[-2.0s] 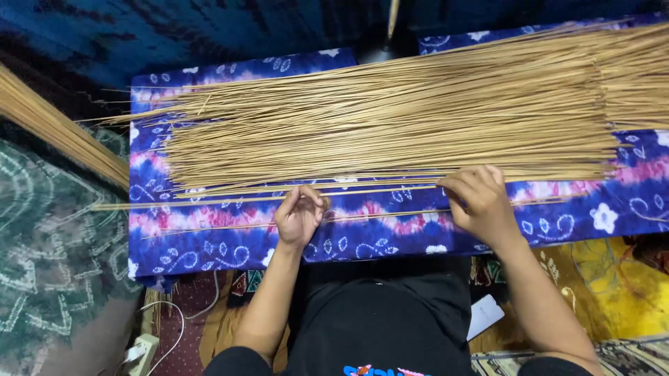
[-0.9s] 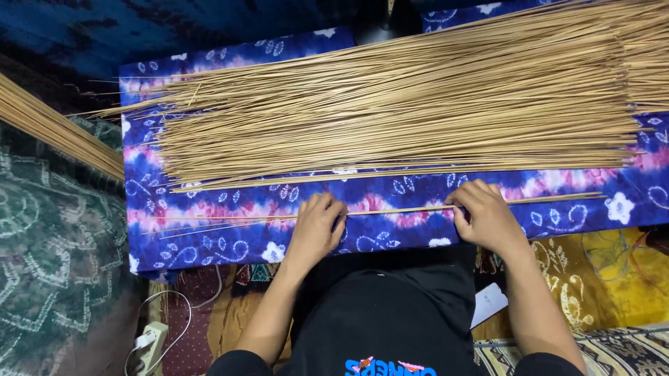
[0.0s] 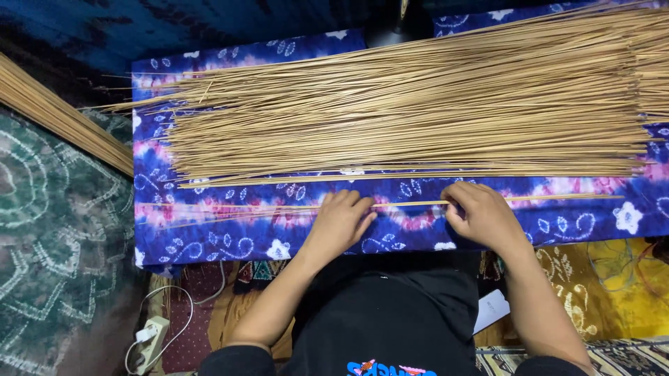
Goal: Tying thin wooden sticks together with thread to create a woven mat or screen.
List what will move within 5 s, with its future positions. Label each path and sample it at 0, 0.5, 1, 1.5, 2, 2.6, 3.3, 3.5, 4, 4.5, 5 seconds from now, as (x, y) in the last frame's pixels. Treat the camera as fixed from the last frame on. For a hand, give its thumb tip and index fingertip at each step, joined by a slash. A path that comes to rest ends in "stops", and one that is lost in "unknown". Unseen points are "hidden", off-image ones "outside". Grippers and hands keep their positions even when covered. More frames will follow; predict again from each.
small bunch of thin wooden sticks: (395, 205) (396, 191) (390, 174) (416, 176) (416, 184) (399, 177) (377, 194) (375, 194) (361, 199) stops
left hand: (372, 216)/(370, 207) (391, 200)/(391, 197) (392, 188)/(393, 185) (410, 193)/(401, 195) (422, 199)/(419, 199) (392, 191)/(383, 189) (367, 208)/(371, 205) (372, 210)/(371, 201) (362, 191)/(365, 187) (364, 188)/(365, 185) (355, 173)/(356, 172)
right hand: (449, 208)/(448, 201) (452, 196)/(446, 192) (490, 180)/(487, 173) (540, 180)/(523, 166) (540, 179)/(504, 164) (514, 196)/(507, 194) (482, 208)/(477, 200) (483, 207)/(478, 198) (451, 187)/(453, 182) (451, 188)/(454, 183) (464, 166)/(463, 161)

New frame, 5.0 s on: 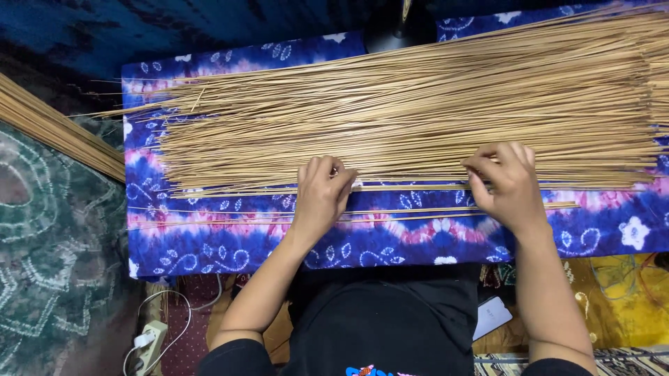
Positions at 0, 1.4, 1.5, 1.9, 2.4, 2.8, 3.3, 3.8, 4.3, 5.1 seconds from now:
single thin wooden stick: (402, 174) (399, 125) (395, 126) (396, 135) (399, 140) (399, 143) stops
left hand: (353, 179)/(354, 178) (330, 123)/(335, 118) (335, 125)/(343, 121) (351, 132)/(361, 131) (353, 136)/(363, 136) (355, 138)/(368, 138) (356, 138)/(368, 137) (356, 137)/(369, 137) (359, 141)/(369, 145) (351, 137)/(368, 140)
right hand: (466, 171)/(465, 166) (467, 118)/(465, 118) (465, 118)/(448, 119) (450, 127)/(430, 127) (447, 138)/(434, 135) (444, 141)/(429, 140) (444, 140)/(429, 139) (448, 137)/(431, 138) (442, 140)/(427, 144) (447, 138)/(431, 140)

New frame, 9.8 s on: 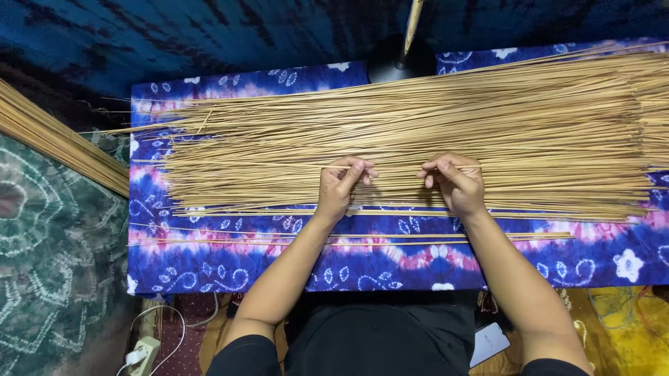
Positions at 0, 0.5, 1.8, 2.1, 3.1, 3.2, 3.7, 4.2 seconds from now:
left hand: (361, 161)/(373, 164) (363, 161)/(375, 164) (362, 160)/(374, 160) (366, 165)/(376, 168) (350, 158)/(363, 162) (351, 159)/(365, 162) (354, 157)/(367, 159) (339, 151)/(353, 155)
right hand: (441, 160)/(427, 165) (443, 161)/(427, 164) (444, 160)/(428, 162) (445, 162)/(429, 167) (447, 159)/(431, 163) (448, 160)/(432, 163) (444, 160)/(428, 156) (458, 152)/(442, 151)

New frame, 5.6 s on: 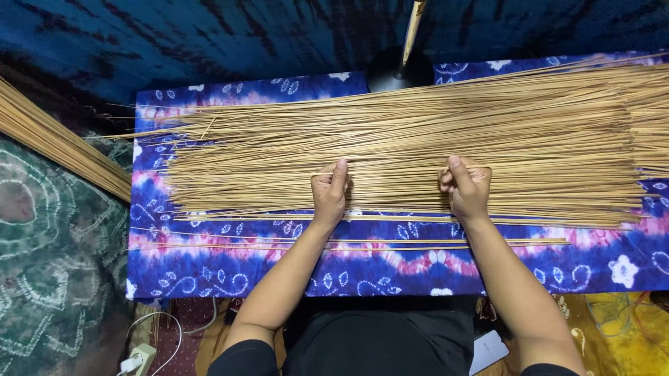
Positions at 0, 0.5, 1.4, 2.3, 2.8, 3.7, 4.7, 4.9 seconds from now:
left hand: (343, 161)/(347, 187) (347, 164)/(350, 179) (344, 161)/(351, 175) (344, 159)/(350, 176) (344, 159)/(355, 166) (342, 159)/(349, 174) stops
right hand: (453, 155)/(446, 180) (453, 165)/(445, 171) (451, 156)/(439, 167) (449, 158)/(436, 164) (447, 160)/(435, 158) (450, 158)/(438, 174) (450, 159)/(444, 186) (447, 158)/(443, 182)

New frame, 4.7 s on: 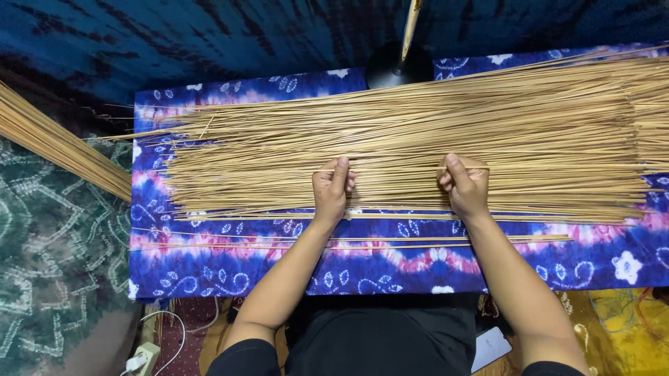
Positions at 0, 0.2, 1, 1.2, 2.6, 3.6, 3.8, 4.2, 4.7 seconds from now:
single thin wooden stick: (400, 169) (400, 169) (398, 163) (399, 165) (396, 164) (395, 164) (394, 157) (392, 136) (400, 105)
left hand: (344, 159)/(353, 173) (345, 158)/(351, 175) (347, 159)/(357, 157) (351, 161)/(361, 160) (346, 157)/(357, 157) (345, 157)/(353, 166) (343, 150)/(352, 153) (319, 124)/(337, 127) (332, 94)/(344, 102)
right hand: (451, 155)/(445, 182) (448, 154)/(444, 178) (447, 161)/(430, 157) (450, 159)/(432, 153) (454, 156)/(436, 158) (448, 155)/(436, 160) (447, 150)/(434, 149) (453, 131)/(438, 128) (458, 100)/(447, 98)

